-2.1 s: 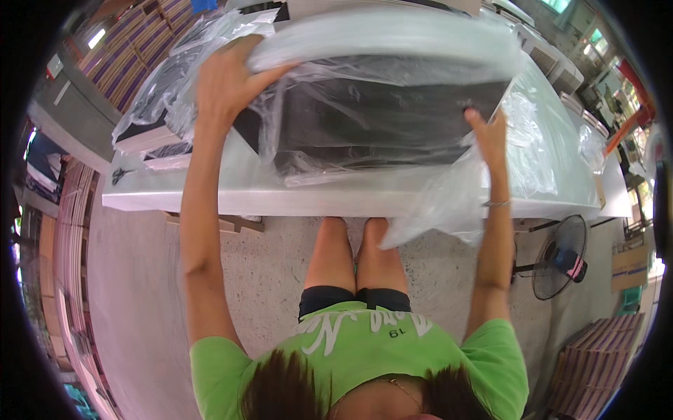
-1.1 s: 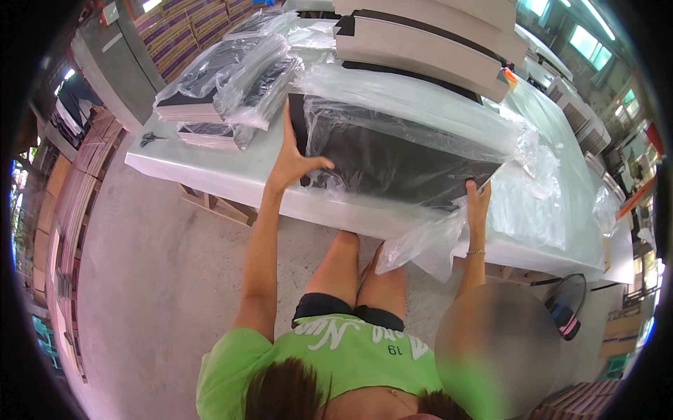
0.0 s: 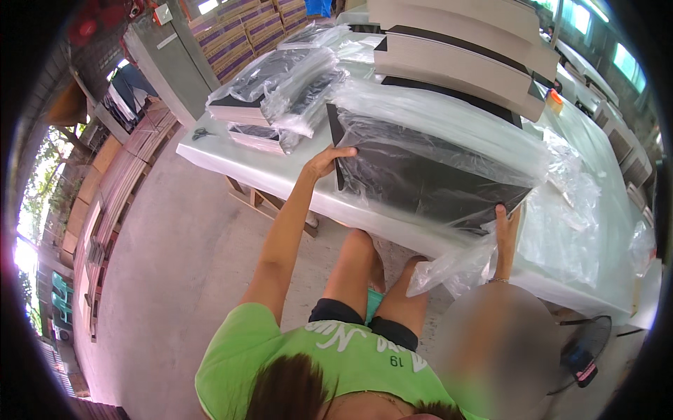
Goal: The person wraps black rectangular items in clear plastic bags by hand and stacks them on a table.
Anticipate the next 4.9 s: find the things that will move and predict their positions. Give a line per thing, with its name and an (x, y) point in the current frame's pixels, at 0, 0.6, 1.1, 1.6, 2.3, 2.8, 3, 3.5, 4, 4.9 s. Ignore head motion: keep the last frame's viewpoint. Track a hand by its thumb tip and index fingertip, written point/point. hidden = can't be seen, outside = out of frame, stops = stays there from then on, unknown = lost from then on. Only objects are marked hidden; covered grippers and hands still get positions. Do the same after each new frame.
plastic-wrapped stack of black boards: (431, 163) (431, 163) (437, 180) (297, 99) (254, 56) (265, 73) (266, 75) (266, 72) (267, 73) (277, 73)
clear plastic bag: (454, 270) (459, 267) (452, 297) (400, 220) (284, 109) (301, 119) (303, 124) (297, 120) (301, 122) (360, 227)
left hand: (352, 152)/(356, 143) (346, 146)/(348, 141) (358, 166)/(352, 145) (217, 115)/(215, 115) (228, 39)/(231, 45) (243, 55)/(249, 72) (241, 56)/(248, 72) (239, 61)/(246, 73) (236, 62)/(241, 73) (213, 95)/(212, 94)
right hand: (495, 203)/(512, 189) (488, 205)/(499, 192) (500, 224)/(511, 222) (402, 115)/(412, 121) (302, 31)/(299, 47) (316, 59)/(322, 60) (319, 62)/(323, 62) (309, 49)/(318, 62) (311, 52)/(319, 66) (376, 212)/(382, 216)

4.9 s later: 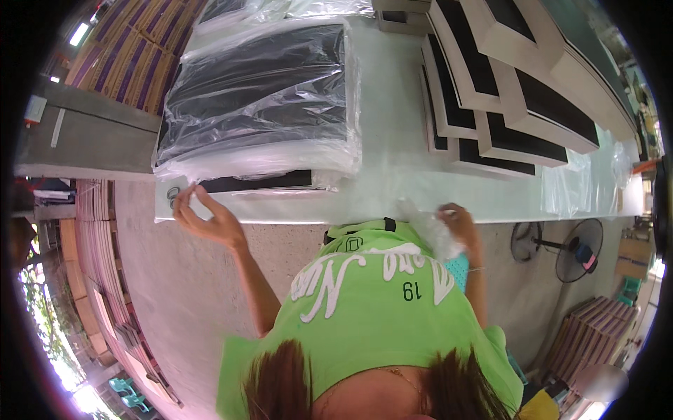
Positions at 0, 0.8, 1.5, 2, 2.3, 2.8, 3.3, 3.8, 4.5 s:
clear plastic bag: (431, 229) (480, 251) (505, 245) (511, 241) (511, 241) (519, 234) (517, 235) (512, 234) (506, 228)
left hand: (200, 187)/(196, 185) (396, 160)/(373, 137) (397, 159)/(380, 139) (388, 155)/(375, 137) (382, 154)/(370, 136) (375, 175)/(360, 161) (372, 177)/(361, 166) (365, 172)/(352, 162) (393, 180)/(386, 173)
right hand: (442, 213)/(444, 211) (521, 210)/(522, 212) (539, 195)/(541, 198) (541, 191)/(542, 191) (535, 189)/(535, 190) (529, 190)/(529, 192) (528, 191)/(529, 192) (532, 188)/(532, 190) (537, 179)/(536, 178)

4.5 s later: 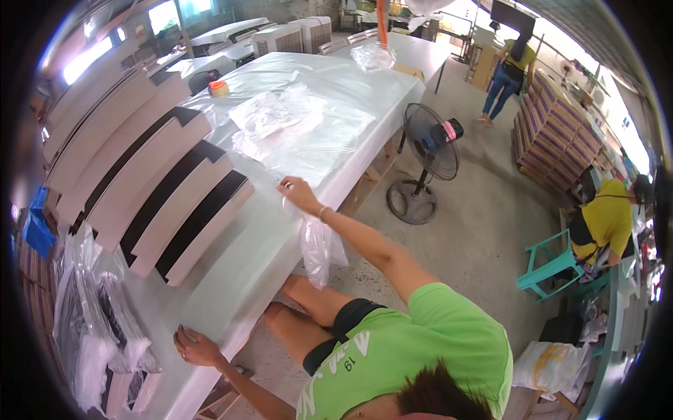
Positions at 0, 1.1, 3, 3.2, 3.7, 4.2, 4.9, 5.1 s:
stack of black boards with pale edges: (121, 142) (121, 142) (96, 146) (97, 146) (122, 116) (135, 115) (186, 180) (193, 183)
clear plastic bag: (319, 247) (242, 162) (194, 145) (213, 153) (272, 117) (260, 137) (309, 241) (293, 253)
left hand: (183, 330)/(179, 329) (186, 332)/(184, 328) (125, 199)/(108, 173) (86, 225)/(83, 211) (38, 168)/(67, 161) (71, 167)/(86, 166) (190, 258)/(168, 251) (198, 268)/(170, 259)
right hand: (277, 187)/(281, 186) (161, 101)/(145, 50) (125, 113)/(101, 100) (139, 112)/(110, 94) (185, 26)/(193, 27) (166, 53)/(176, 62) (263, 178)/(253, 147) (260, 200)/(246, 169)

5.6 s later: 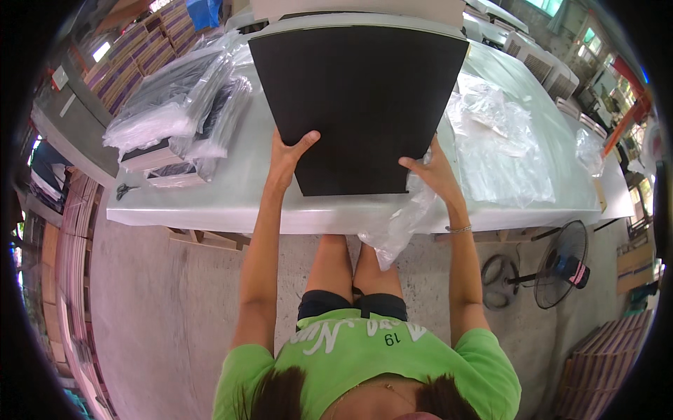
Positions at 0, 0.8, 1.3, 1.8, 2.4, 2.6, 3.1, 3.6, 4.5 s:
stack of black boards with pale edges: (357, 105) (367, 106) (366, 105) (363, 109) (410, 72) (392, 103) (408, 119) (386, 91) (389, 141)
clear plastic bag: (400, 223) (404, 228) (406, 218) (399, 219) (379, 217) (357, 228) (366, 225) (484, 215) (429, 267)
left hand: (319, 132)/(301, 114) (320, 122)/(303, 108) (324, 124)/(298, 104) (314, 128)/(296, 116) (360, 86)/(314, 49) (380, 97)/(333, 58) (410, 104)/(364, 64) (330, 113)/(328, 104) (328, 148)/(320, 133)
right hand: (402, 160)/(423, 119) (415, 166)/(422, 132) (413, 161)/(419, 123) (411, 159)/(424, 122) (399, 159)/(412, 138) (397, 169)/(408, 154) (415, 172)/(423, 164) (471, 111)/(482, 86) (459, 189)/(468, 165)

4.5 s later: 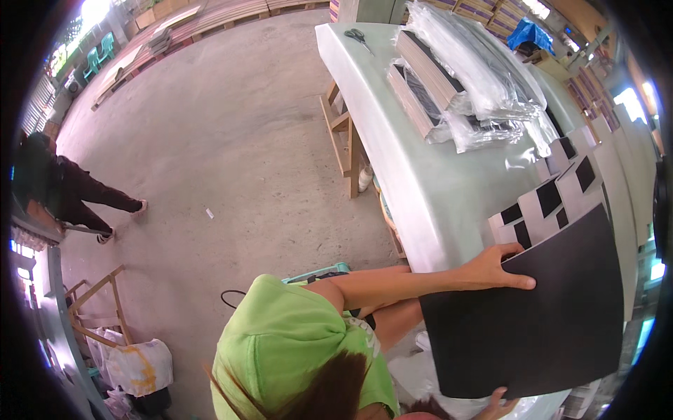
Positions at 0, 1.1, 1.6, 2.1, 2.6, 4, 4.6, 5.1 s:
stack of black boards with pale edges: (531, 315) (418, 306) (421, 307) (418, 299) (412, 302) (454, 309) (456, 318) (464, 313)
clear plastic bag: (426, 380) (366, 337) (383, 405) (415, 374) (416, 373) (397, 376) (421, 380) (406, 345)
left hand: (530, 285)/(526, 258) (431, 325)/(455, 298) (429, 330)/(453, 304) (425, 316)/(461, 288) (389, 260)/(390, 237) (486, 334)/(508, 298) (501, 341)/(518, 321) (416, 317)/(414, 319)
right hand: (502, 379)/(516, 373) (372, 335)/(378, 321) (420, 373)/(446, 366) (431, 334)/(463, 312) (424, 336)/(455, 319) (434, 385)/(442, 383) (466, 383)/(461, 356) (446, 375)/(451, 336)

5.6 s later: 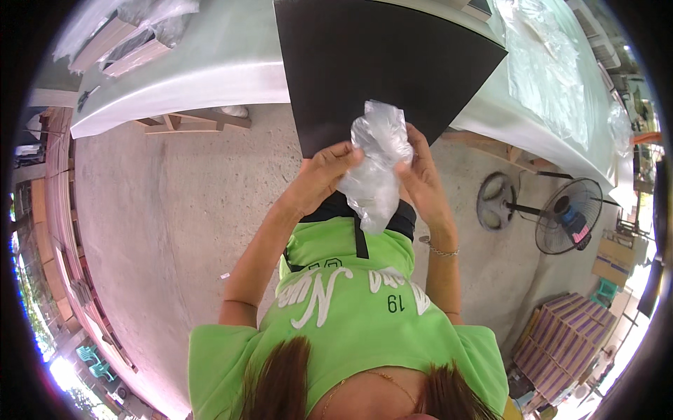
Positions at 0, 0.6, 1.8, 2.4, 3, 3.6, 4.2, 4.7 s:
clear plastic bag: (376, 166) (384, 187) (369, 199) (371, 198) (379, 192) (386, 189) (412, 141) (393, 170)
left hand: (357, 153)/(368, 153) (345, 164)/(354, 174) (348, 178)/(352, 176) (351, 143)/(368, 173) (366, 182)/(360, 184) (376, 187)/(369, 181) (419, 216)/(391, 157) (322, 164)/(346, 166)
right hand: (411, 155)/(400, 129) (426, 154)/(420, 162) (491, 195)/(496, 184) (394, 198)/(392, 146) (405, 196)/(400, 146) (392, 188)/(392, 158) (466, 114)/(445, 103) (508, 152)/(499, 136)

